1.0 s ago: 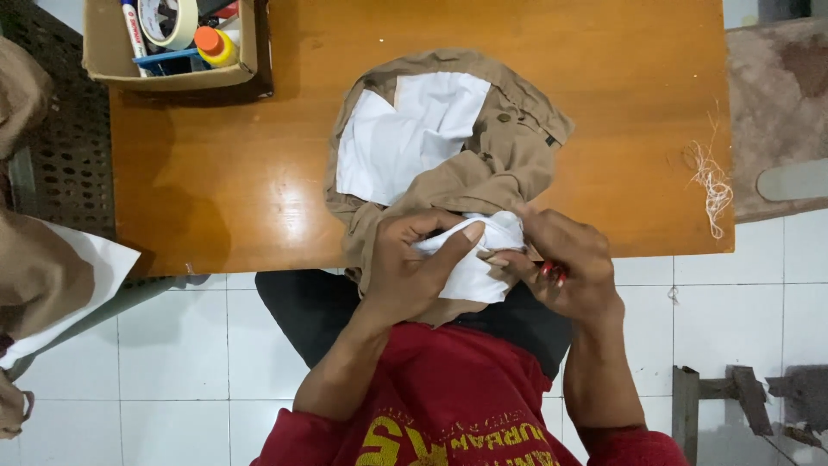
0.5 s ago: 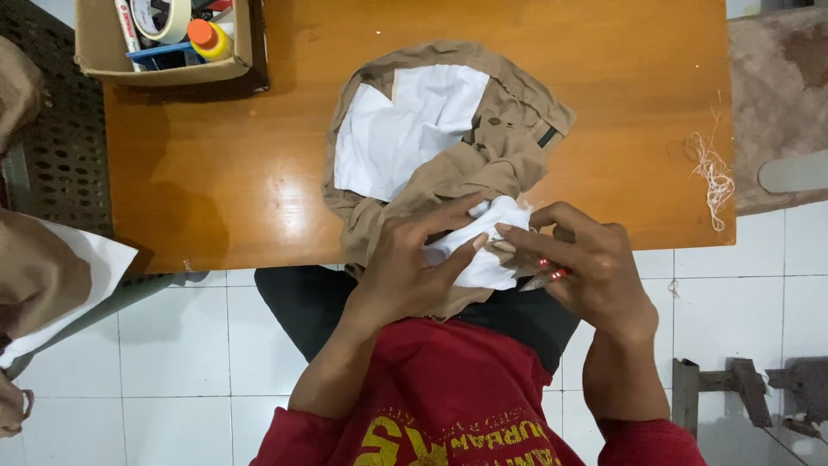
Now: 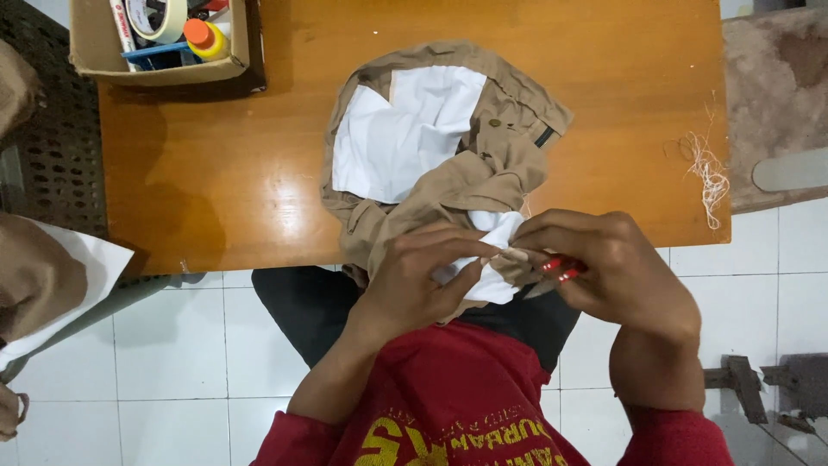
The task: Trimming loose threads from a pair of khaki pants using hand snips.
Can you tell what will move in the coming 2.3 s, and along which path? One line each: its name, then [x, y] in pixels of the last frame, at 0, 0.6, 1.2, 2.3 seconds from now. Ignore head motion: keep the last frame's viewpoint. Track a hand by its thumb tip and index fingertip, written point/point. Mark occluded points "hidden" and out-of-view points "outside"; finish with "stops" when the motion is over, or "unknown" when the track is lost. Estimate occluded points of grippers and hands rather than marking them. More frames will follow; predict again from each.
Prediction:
red-handled thread snips: [556, 272] [548, 249] [552, 255] [565, 230]
left hand: [486, 264]/[496, 251] [488, 252]/[488, 218] [486, 250]/[485, 218] [501, 213]/[502, 215]
right hand: [542, 254]/[521, 249] [526, 234]/[514, 229] [517, 225]/[512, 225] [516, 251]/[539, 179]

